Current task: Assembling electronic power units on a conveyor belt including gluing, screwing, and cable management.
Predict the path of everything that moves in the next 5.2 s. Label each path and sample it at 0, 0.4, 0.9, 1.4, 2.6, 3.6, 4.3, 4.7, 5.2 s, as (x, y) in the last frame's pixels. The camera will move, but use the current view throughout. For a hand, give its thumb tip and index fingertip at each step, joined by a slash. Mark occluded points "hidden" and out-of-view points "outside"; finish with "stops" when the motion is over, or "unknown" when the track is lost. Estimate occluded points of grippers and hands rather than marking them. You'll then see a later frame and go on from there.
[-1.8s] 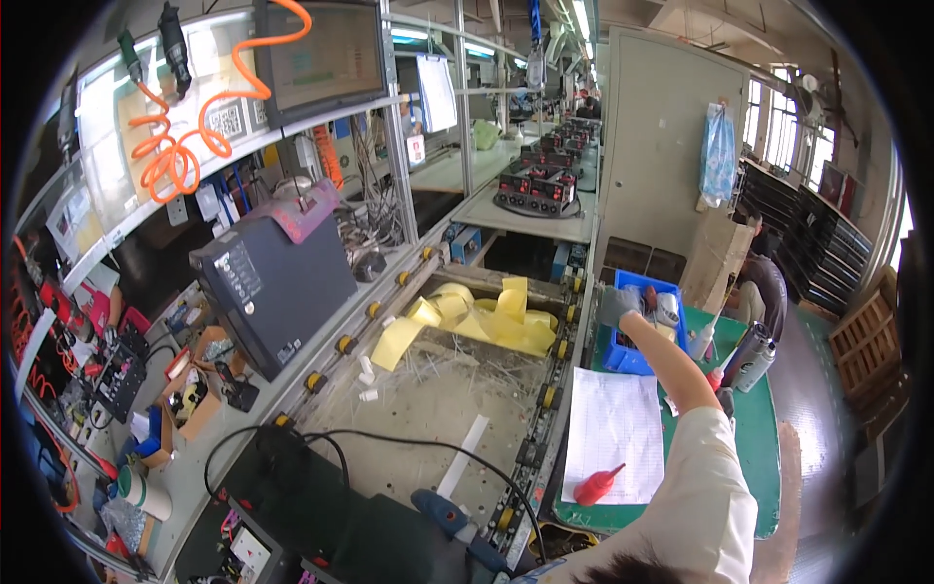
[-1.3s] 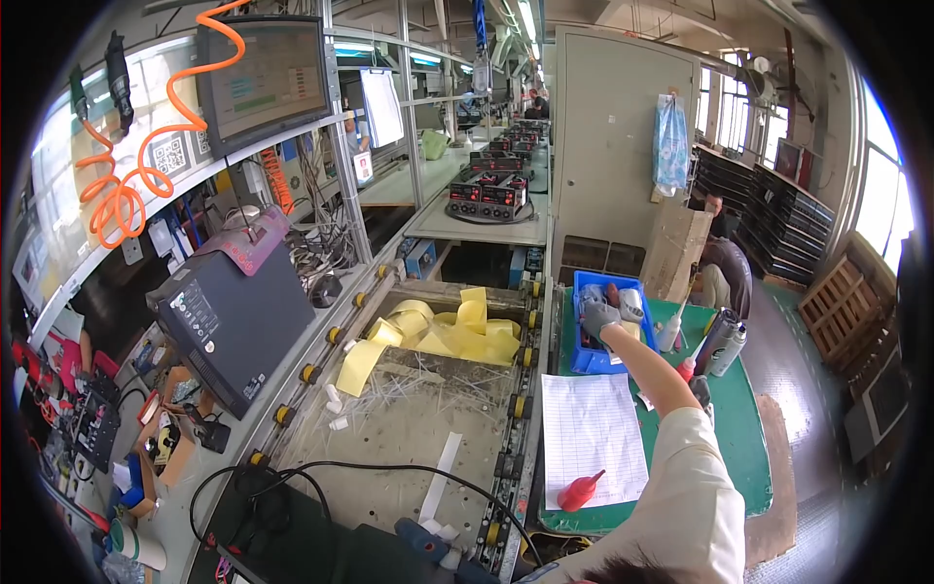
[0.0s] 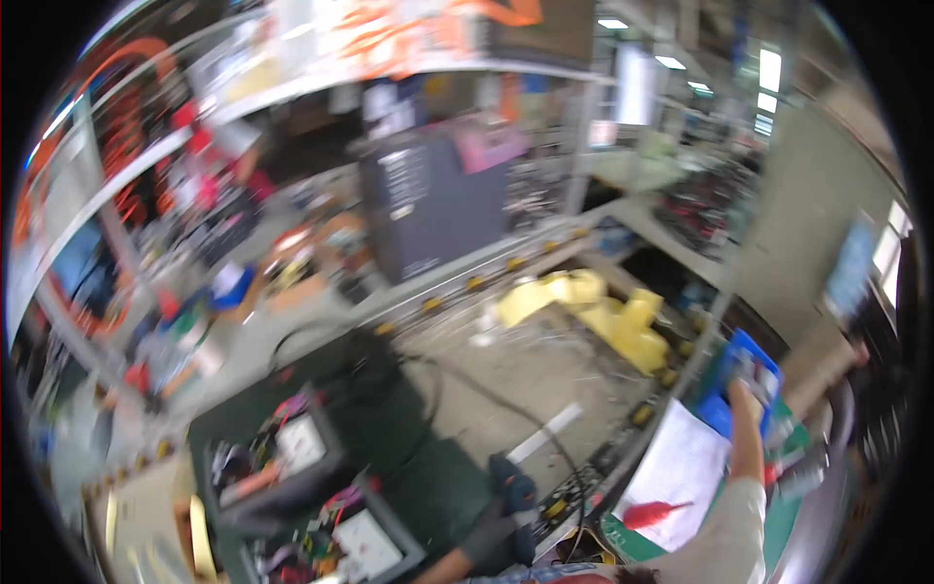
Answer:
blue hot glue gun: (512, 488) (528, 490) (525, 494) (535, 491) (523, 496) (547, 491) (539, 536) outside outside
translucent glue stick: hidden hidden hidden (806, 359) (720, 413) (659, 551) (659, 543) outside outside
left hand: (537, 519)/(529, 493) (540, 513)/(535, 485) (537, 516)/(531, 485) (542, 512)/(540, 481) (534, 517)/(533, 486) (573, 523)/(567, 493) (582, 544)/(574, 531) outside/(615, 576) (642, 583)/(647, 569)
right hand: (742, 364)/(735, 354) (781, 367)/(781, 355) (760, 363)/(762, 349) (794, 366)/(793, 365) (714, 410)/(695, 419) (624, 541)/(622, 531) (612, 563)/(619, 525) outside outside

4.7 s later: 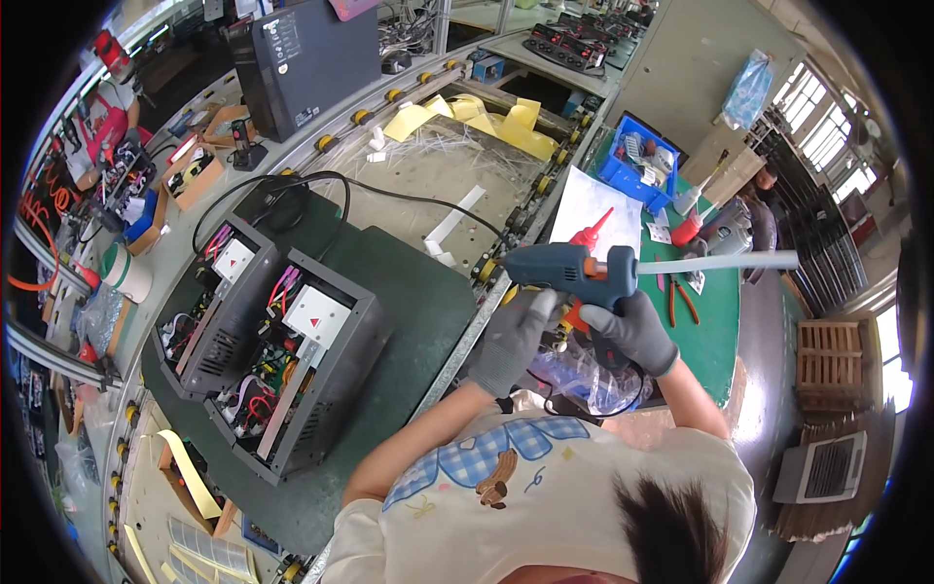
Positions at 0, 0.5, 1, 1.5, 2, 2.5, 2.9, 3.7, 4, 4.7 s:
blue hot glue gun: (576, 273) (615, 289) (687, 243) (644, 215) (642, 213) hidden hidden (630, 208) stops
translucent glue stick: (708, 263) (712, 389) (778, 293) (695, 232) (689, 231) hidden hidden hidden hidden (677, 221)
left hand: (560, 302)/(562, 292) (592, 298)/(589, 287) (518, 302)/(525, 284) (438, 377)/(436, 353) (270, 540)/(271, 492) (178, 393)/(208, 392) (170, 358)/(212, 359) (165, 366)/(180, 345) (190, 380)/(189, 368) (246, 435)/(216, 426)
right hand: (577, 321)/(581, 298) (609, 333)/(623, 318) (679, 268)/(682, 270) (632, 227)/(639, 227) (626, 256)/(635, 260) (283, 202)/(291, 227) (261, 210)/(260, 240) (262, 207)/(241, 230) (286, 220)/(280, 231) (350, 259)/(344, 268)

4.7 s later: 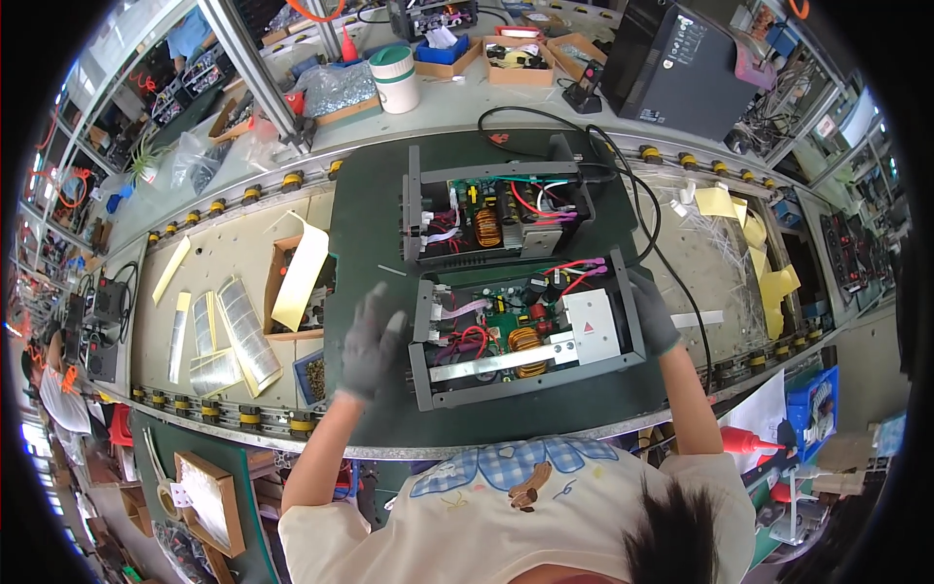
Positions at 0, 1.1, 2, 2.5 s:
open gray power unit: (496, 212) (475, 210) stops
left hand: (409, 316)/(388, 280) (377, 218)/(386, 236) (395, 339)/(401, 327) (419, 297)/(414, 279)
right hand: (625, 283)/(610, 279) (550, 199)/(549, 197) outside unknown

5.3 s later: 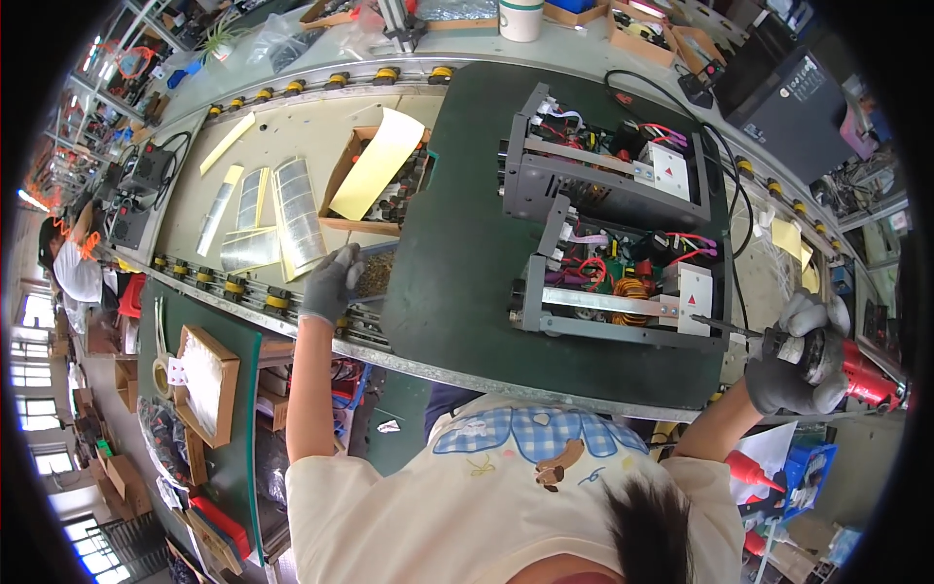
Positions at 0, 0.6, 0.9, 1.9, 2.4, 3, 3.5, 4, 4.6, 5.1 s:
open gray power unit: (604, 161) (604, 161) (604, 161) (600, 166) (586, 213) stops
open gray power unit: (619, 277) (619, 277) (624, 281) (591, 330) stops
red pneumatic screwdriver: (835, 362) (834, 327) (782, 286) (840, 215) (794, 112) (767, 92) (762, 93) (752, 91) (766, 99) (785, 130)
small brass screw: hidden hidden hidden hidden hidden (599, 113) (603, 114) (604, 110) (643, 93) (672, 117)
left hand: (350, 256)/(358, 253) (440, 222)/(455, 229) (521, 226)/(541, 216) (608, 221)/(590, 196) (592, 103)/(603, 104) (605, 92)/(608, 116) (598, 88)/(597, 115) (612, 90)/(604, 124) (617, 140)/(608, 141) (640, 178)/(615, 172)
right hand: (839, 401)/(838, 292) (836, 350)/(825, 266) (809, 300)/(773, 250) (865, 217)/(845, 167) (822, 106)/(793, 61) (780, 86)/(765, 43) (778, 91)/(761, 44) (770, 88)/(751, 41) (785, 87)/(769, 55) (803, 127)/(792, 94)

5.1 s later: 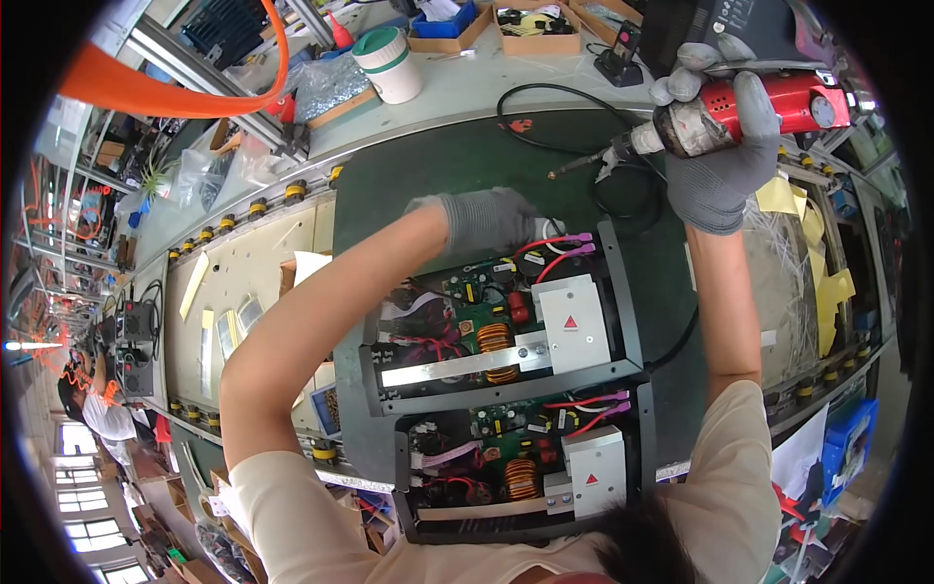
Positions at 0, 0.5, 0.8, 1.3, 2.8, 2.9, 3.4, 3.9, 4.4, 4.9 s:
red pneumatic screwdriver: (730, 114) (745, 122) (710, 107) (706, 103) (638, 115) (631, 115) (600, 115) (579, 128) (576, 126) (582, 119)
small brass screw: (552, 175) (569, 174) (550, 188) (579, 203) hidden hidden hidden hidden hidden hidden
left hand: (557, 242)/(533, 234) (497, 233)/(490, 217) (534, 226)/(530, 225) (516, 243)/(520, 232) (530, 267)/(541, 245) (535, 265)/(544, 245) (529, 262)/(538, 246) (531, 256)/(568, 232) (528, 252)/(560, 234) (513, 254)/(549, 238)
right hand: (758, 100)/(724, 45) (769, 107)/(738, 54) (737, 85)/(696, 39) (722, 79)/(680, 42) (580, 146)/(560, 104) (574, 154)/(557, 108) (537, 170)/(542, 150) (527, 192)/(520, 126) (519, 187)/(528, 157) (518, 173)/(527, 148)

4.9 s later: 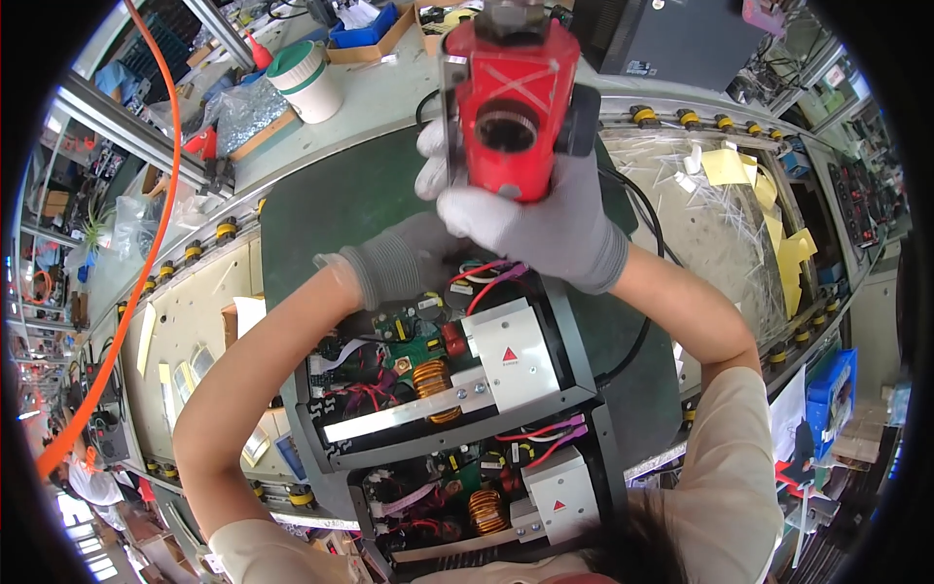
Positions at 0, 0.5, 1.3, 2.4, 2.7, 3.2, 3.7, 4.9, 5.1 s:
open gray power unit: (438, 358) (433, 356) (419, 255) stops
red pneumatic screwdriver: (508, 117) (742, 160) (826, 380) (799, 415) (789, 415) (780, 415) (800, 395) (808, 381) (789, 375)
small brass screw: hidden hidden hidden (529, 374) (524, 383) (525, 440) (566, 389) hidden hidden
left hand: (451, 270)/(488, 247) (410, 286)/(424, 275) (459, 360)/(472, 317) (510, 350)/(521, 366) (521, 361)/(520, 386) (512, 350)/(513, 371) (522, 322)/(526, 296) (485, 373)/(476, 360) (483, 366)/(480, 359)
right hand: (436, 193)/(445, 160) (797, 118)/(741, 47) (854, 389)/(855, 318) (828, 428)/(842, 343) (818, 421)/(841, 339) (815, 418)/(840, 334) (831, 403)/(837, 330) (813, 390)/(817, 321) (817, 376)/(801, 299)

